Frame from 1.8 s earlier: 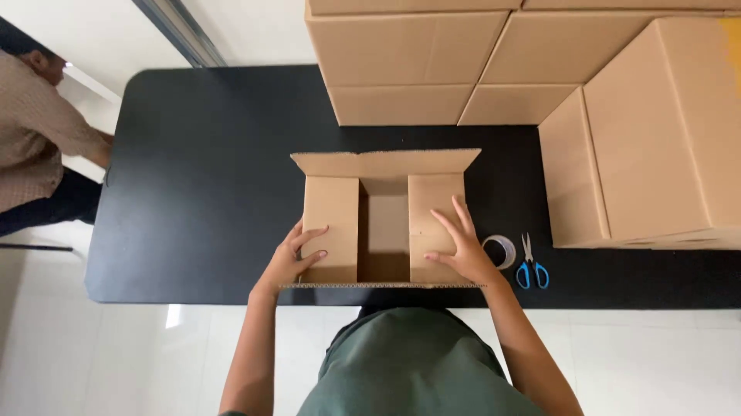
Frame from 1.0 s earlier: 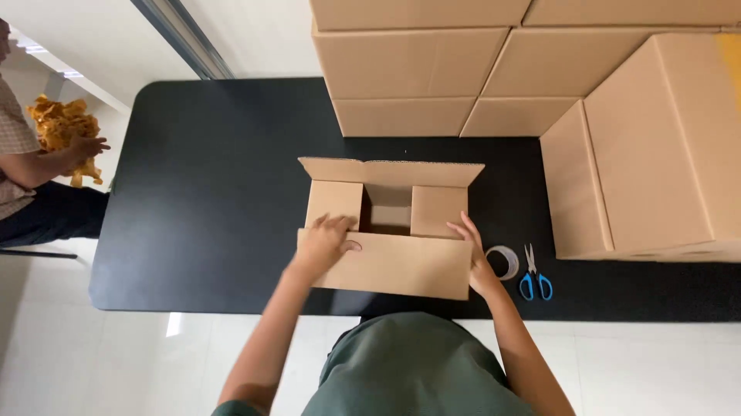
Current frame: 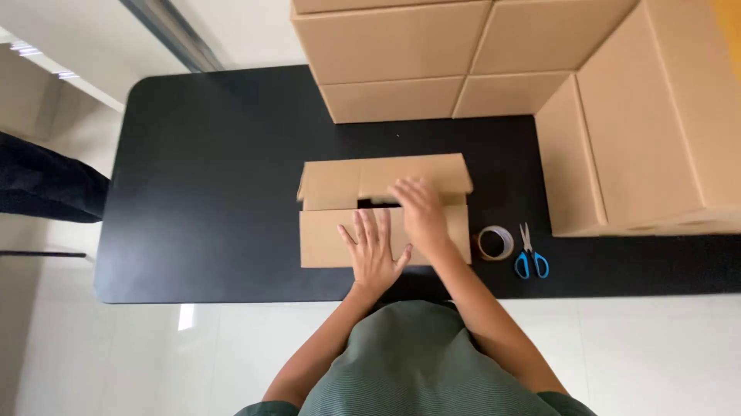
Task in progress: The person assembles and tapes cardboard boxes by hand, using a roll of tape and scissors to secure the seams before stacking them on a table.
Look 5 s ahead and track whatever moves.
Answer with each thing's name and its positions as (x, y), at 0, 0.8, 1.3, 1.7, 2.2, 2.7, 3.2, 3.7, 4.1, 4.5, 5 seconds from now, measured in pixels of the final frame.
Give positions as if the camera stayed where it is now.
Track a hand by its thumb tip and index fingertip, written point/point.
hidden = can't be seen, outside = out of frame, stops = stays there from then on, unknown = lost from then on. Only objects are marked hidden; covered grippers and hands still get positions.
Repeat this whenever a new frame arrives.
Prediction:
roll of yellow-brown packing tape: (494, 243) (499, 244) (504, 208) (370, 207) (339, 199) (334, 204) (338, 203) (339, 205) (337, 206) (339, 206) (353, 205)
left hand: (411, 247)/(384, 209) (411, 235)/(393, 203) (391, 228)/(388, 201) (345, 202)/(356, 193) (337, 200)/(333, 195) (312, 201)/(313, 203) (264, 207)/(266, 211) (305, 211)/(309, 217) (303, 226)/(296, 218) (284, 217)/(291, 205) (324, 248)/(315, 173)
right hand: (403, 202)/(389, 188) (494, 264)/(503, 245) (514, 221)/(511, 215) (391, 207)/(386, 204) (355, 200)/(359, 203) (346, 221)/(354, 196) (361, 210)/(349, 188) (361, 205)/(349, 191) (357, 204)/(350, 192) (358, 206)/(350, 193) (378, 208)/(357, 186)

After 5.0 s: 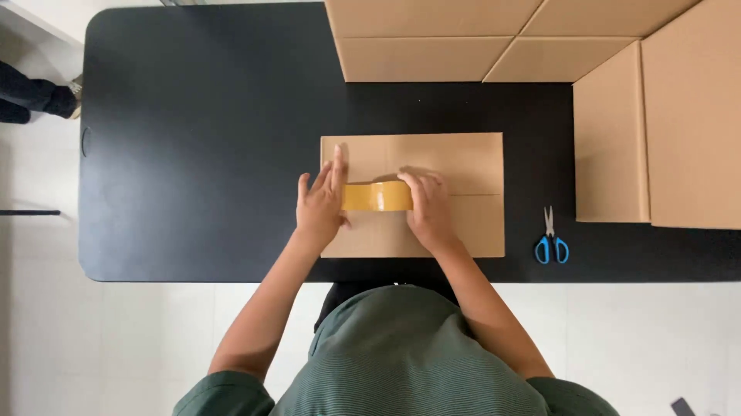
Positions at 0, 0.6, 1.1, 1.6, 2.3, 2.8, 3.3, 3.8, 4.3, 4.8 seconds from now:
cardboard box: (412, 195) (424, 192) (427, 194) (424, 194) (403, 191) (391, 188) (464, 183) (454, 185) (458, 185) (468, 191)
roll of yellow-brown packing tape: (393, 196) (529, 198) (524, 197) (529, 196) (502, 191) (490, 180) (437, 179) (494, 182) (502, 182) (515, 176)
left hand: (351, 235)/(343, 153) (359, 231)/(356, 145) (365, 221)/(341, 169) (569, 248)/(533, 192) (393, 189)/(343, 176) (356, 204)/(313, 181) (448, 263)/(393, 177) (451, 247)/(408, 176) (485, 245)/(440, 169) (513, 203)/(504, 121)
right hand: (415, 196)/(396, 172) (546, 203)/(541, 185) (532, 199)/(531, 186) (537, 197)/(533, 183) (500, 191)/(483, 192) (483, 187)/(475, 184) (459, 190)/(519, 144) (529, 192)/(551, 145) (526, 200)/(548, 151) (542, 193)/(557, 147)

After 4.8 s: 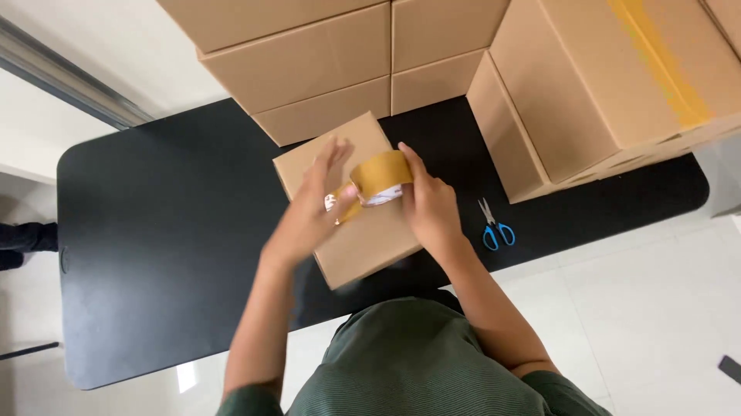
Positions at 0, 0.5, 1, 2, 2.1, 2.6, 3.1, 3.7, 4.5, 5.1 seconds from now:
cardboard box: (353, 200) (353, 200) (353, 200) (353, 200) (353, 200) (353, 200) (353, 200) (353, 200) (349, 198) (372, 185)
roll of yellow-brown packing tape: (383, 177) (383, 182) (385, 179) (353, 173) (350, 172) (330, 170) (266, 196) (239, 270) (254, 284) (254, 284)
blue-handled scissors: (494, 225) (494, 225) (465, 225) (378, 253) (358, 247) (353, 239) (368, 218) (285, 286) (292, 272) (292, 272)
left hand: (359, 193)/(334, 137) (369, 181)/(381, 178) (369, 177)/(381, 173) (325, 179)/(337, 176) (321, 179)/(335, 177) (306, 176)/(319, 176) (241, 219)/(248, 201) (254, 279)/(249, 272) (304, 250)/(270, 212) (387, 220)/(356, 180)
right hand: (411, 184)/(402, 145) (488, 248)/(500, 235) (469, 245)/(475, 240) (368, 285)/(391, 291) (355, 273)/(370, 280) (357, 255)/(366, 270) (359, 240)/(385, 243) (294, 302)/(304, 292) (380, 238)/(371, 226) (380, 243)/(389, 207)

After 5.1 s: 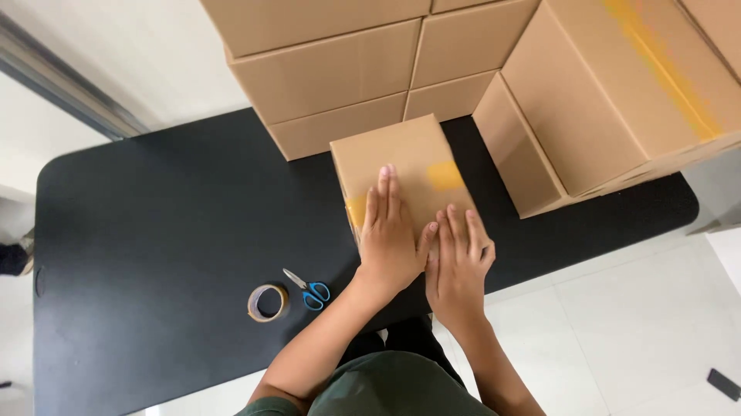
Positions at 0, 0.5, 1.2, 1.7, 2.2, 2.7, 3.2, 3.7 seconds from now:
cardboard box: (405, 196) (418, 234) (442, 199) (466, 217) (530, 224) outside outside outside
left hand: (438, 228)/(401, 188) (424, 264)/(434, 245) (447, 237)/(469, 233) (487, 254)/(420, 238) (655, 344)/(531, 287) outside outside outside
right hand: (432, 252)/(439, 214) (438, 293)/(470, 260) (517, 178)/(514, 141) (559, 221)/(539, 169) (685, 271)/(649, 188) outside outside outside

